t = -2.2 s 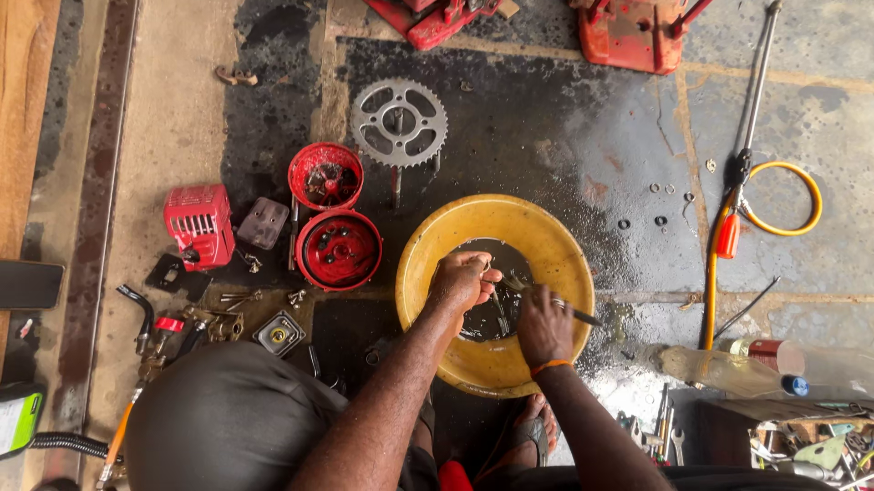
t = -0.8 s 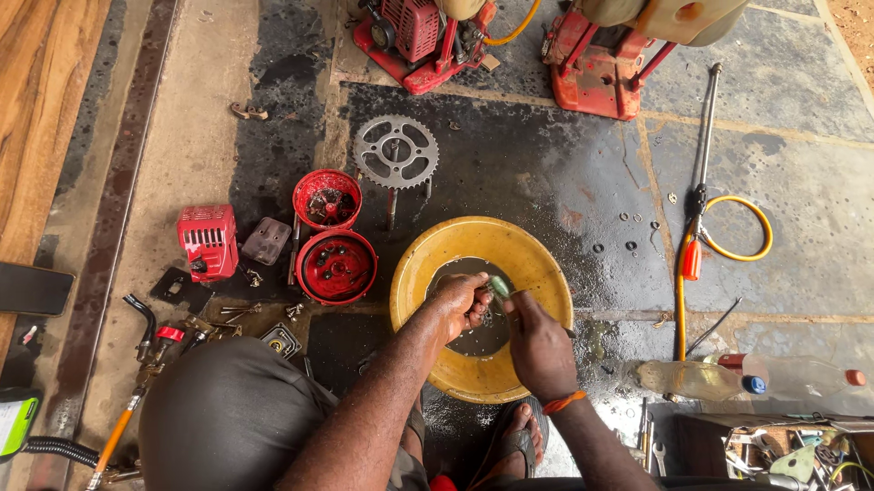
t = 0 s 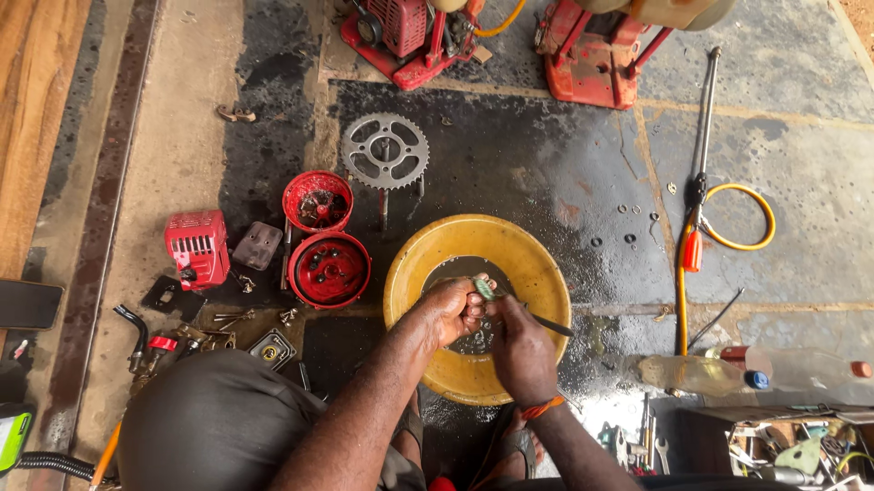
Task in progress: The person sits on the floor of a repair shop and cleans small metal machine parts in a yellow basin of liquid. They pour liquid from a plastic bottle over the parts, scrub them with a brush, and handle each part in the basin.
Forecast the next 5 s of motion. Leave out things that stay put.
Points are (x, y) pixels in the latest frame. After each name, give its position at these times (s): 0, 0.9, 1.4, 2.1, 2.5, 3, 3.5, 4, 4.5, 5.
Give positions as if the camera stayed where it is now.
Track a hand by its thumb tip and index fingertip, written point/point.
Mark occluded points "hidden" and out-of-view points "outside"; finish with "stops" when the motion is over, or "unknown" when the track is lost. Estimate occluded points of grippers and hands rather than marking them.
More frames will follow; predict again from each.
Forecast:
green toothbrush: (492, 299) (503, 312) (508, 318) (511, 301) (504, 300) (504, 302) (494, 308) (511, 305) (525, 297) (480, 341)
left hand: (482, 280)/(488, 288) (488, 276)/(500, 270) (492, 264)/(499, 270) (489, 267)/(503, 276) (491, 273)/(502, 273) (487, 270)/(487, 270) (479, 270)/(485, 273) (479, 267)/(498, 277) (476, 261)/(489, 272) (475, 272)/(480, 284)
right hand: (500, 305)/(503, 305) (488, 354)/(485, 345) (513, 320)/(505, 321) (517, 315)/(519, 303) (506, 318)/(509, 314) (514, 317)/(515, 302) (508, 322)/(513, 315) (514, 325)/(514, 317) (527, 318)/(527, 320) (492, 353)/(495, 352)

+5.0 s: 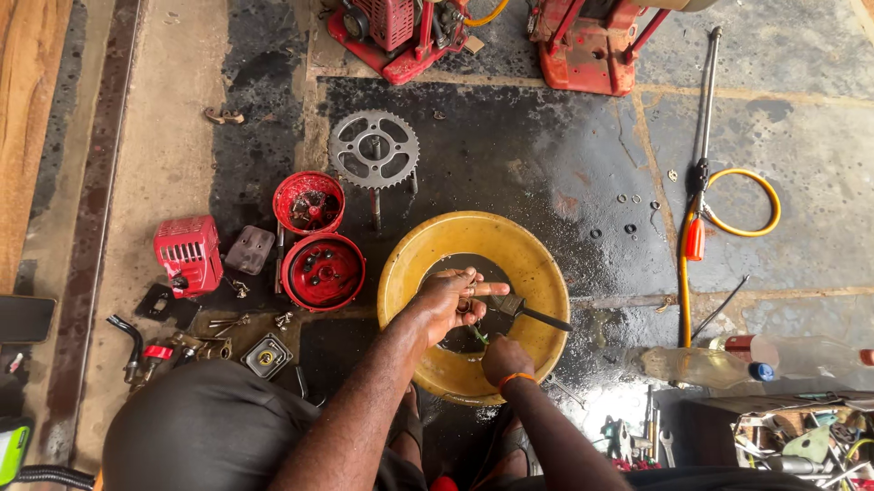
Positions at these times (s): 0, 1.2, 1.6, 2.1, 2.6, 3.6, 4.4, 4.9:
green toothbrush: (481, 337) (496, 306) (495, 302) (500, 302) (500, 304) (519, 303) (521, 317) (517, 316)
small metal ring fittings: (470, 288) (473, 279) (471, 276) (475, 277) (465, 289) (480, 290) (497, 298) (490, 300)
left hand: (471, 269)/(476, 281) (483, 268)/(496, 263) (484, 263)/(494, 263) (487, 266)/(497, 268) (466, 265)/(481, 275) (491, 271)/(504, 268) (500, 289)/(507, 296) (503, 290)/(488, 305)
right hand: (493, 349)/(496, 348) (504, 321)/(508, 313) (510, 320)/(515, 307) (510, 323)/(515, 312) (506, 317)/(511, 317) (528, 319)/(514, 322) (528, 331)/(527, 319) (527, 329)/(529, 322)

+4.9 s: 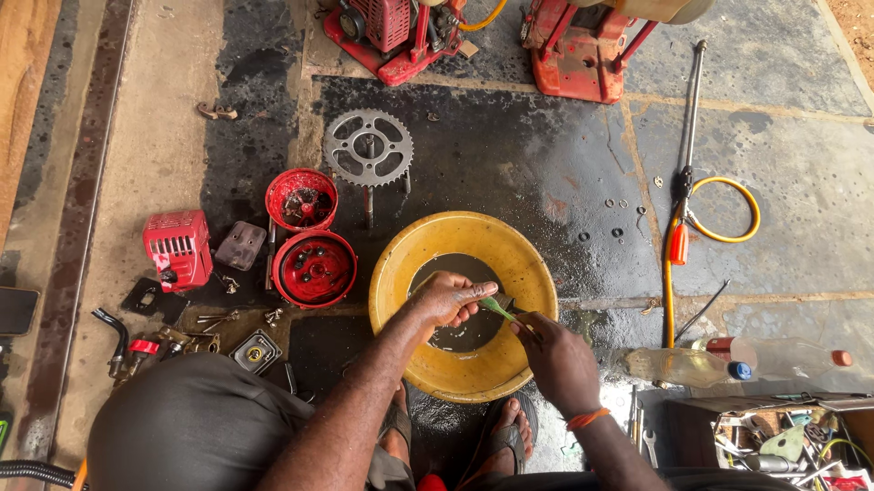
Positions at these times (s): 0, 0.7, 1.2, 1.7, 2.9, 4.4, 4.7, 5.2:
small metal ring fittings: (481, 299) (490, 297) (490, 303) (494, 295) (495, 284) stops
left hand: (494, 289)/(479, 304) (490, 287)/(496, 288) (497, 289)/(489, 306) (495, 279)/(501, 283) (497, 287)/(509, 275) (498, 283)/(502, 285) (498, 287)/(499, 288) (491, 292)/(503, 280)
right hand: (517, 327)/(518, 322) (512, 326)/(494, 345) (522, 328)/(529, 316) (521, 323)/(532, 314) (512, 325)/(494, 343) (511, 322)/(501, 336) (518, 317)/(527, 317) (511, 323)/(493, 347)

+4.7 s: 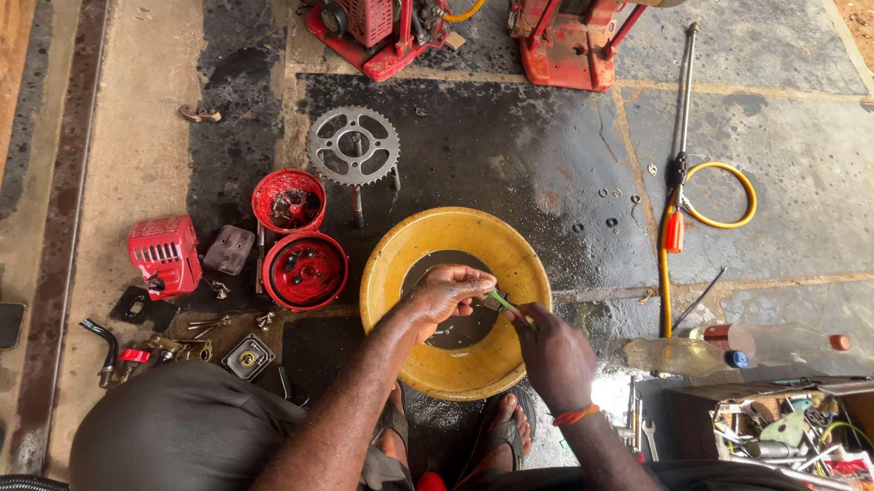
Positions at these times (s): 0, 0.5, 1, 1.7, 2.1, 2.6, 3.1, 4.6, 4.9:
green toothbrush: (508, 306) (499, 327) (514, 297) (519, 294) (496, 310) (469, 331) (482, 291) (482, 298) (491, 291)
small metal ring fittings: (486, 289) (486, 283) (489, 281) (490, 281) (481, 279) (454, 263) (465, 271) (463, 279) (467, 280)
left hand: (490, 283)/(491, 283) (483, 288)/(496, 275) (498, 275)/(499, 282) (497, 276)/(492, 289) (480, 277)/(492, 272) (451, 260)/(460, 264) (464, 265)/(476, 268) (462, 270)/(469, 274) (465, 275)/(467, 284)
right hand: (511, 313)/(520, 311) (504, 319)/(487, 343) (515, 311)/(529, 305) (520, 310)/(538, 303) (505, 315)/(489, 336) (479, 339)/(484, 337) (500, 305)/(503, 306) stops

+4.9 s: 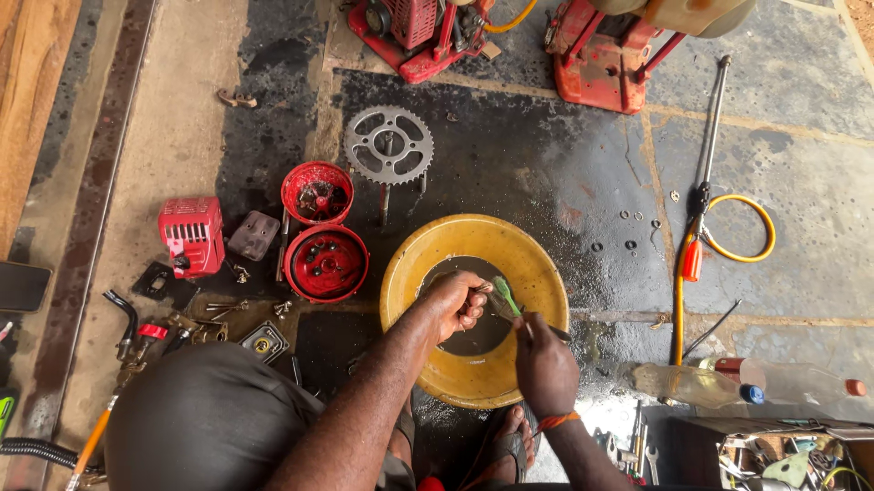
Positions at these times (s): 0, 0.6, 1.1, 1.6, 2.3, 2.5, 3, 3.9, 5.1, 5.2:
green toothbrush: (511, 301) (513, 299) (518, 295) (496, 305) (508, 292) (517, 287) (504, 297) (484, 299) (500, 292) (492, 296)
small metal ring fittings: (485, 288) (486, 291) (481, 280) (479, 282) (481, 277) (483, 278) (478, 279) (481, 274) stops
left hand: (484, 283)/(485, 292) (484, 278)/(491, 289) (477, 271)/(488, 279) (478, 272)/(472, 283) (478, 269)/(479, 277) (479, 270)/(483, 280) (478, 266)/(473, 281) (481, 264)/(484, 278) stops
right hand: (516, 322)/(523, 316) (518, 319)/(522, 315) (524, 315)/(529, 318) (506, 319)/(506, 325) (513, 316)/(517, 312) (516, 310)/(519, 307) (508, 315)/(514, 308) (496, 317)/(505, 311) (502, 315)/(506, 308) (510, 314)/(511, 306)

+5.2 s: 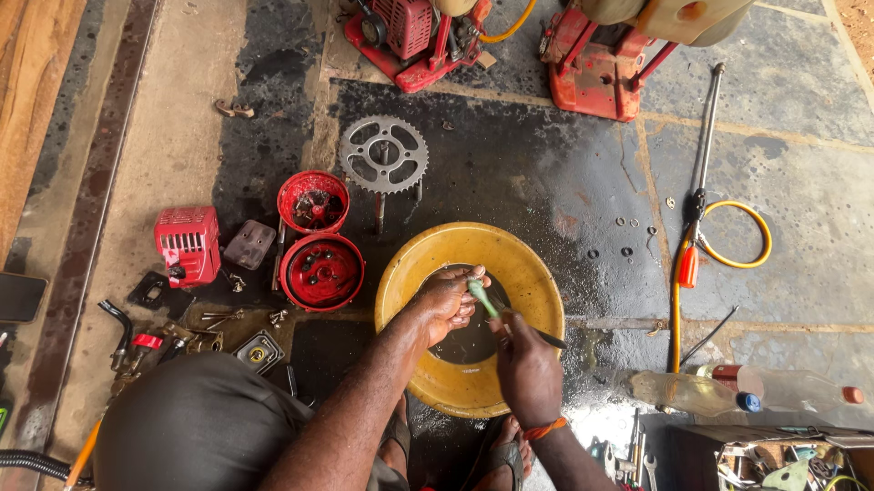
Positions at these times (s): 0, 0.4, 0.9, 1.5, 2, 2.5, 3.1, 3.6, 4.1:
green toothbrush: (488, 304) (488, 323) (521, 298) (501, 319) (487, 319) (491, 343) (492, 331) (499, 314) hidden
small metal ring fittings: (478, 281) (480, 279) (477, 274) (491, 296) (456, 308) (464, 283) (476, 297) (470, 301) (433, 282)
left hand: (480, 270)/(485, 287) (478, 270)/(489, 281) (477, 269)/(474, 272) (501, 286)/(500, 288) (470, 291)/(449, 311) (456, 282)/(473, 276) (475, 290)/(483, 282) (467, 291)/(460, 296) (440, 272)/(449, 267)
right hand: (505, 322)/(506, 314) (496, 336)/(501, 337) (529, 319)/(512, 323) (509, 333)/(497, 332) (515, 354)/(511, 318) (496, 334)/(469, 348) (501, 331)/(477, 347) (509, 334)/(519, 318) unknown

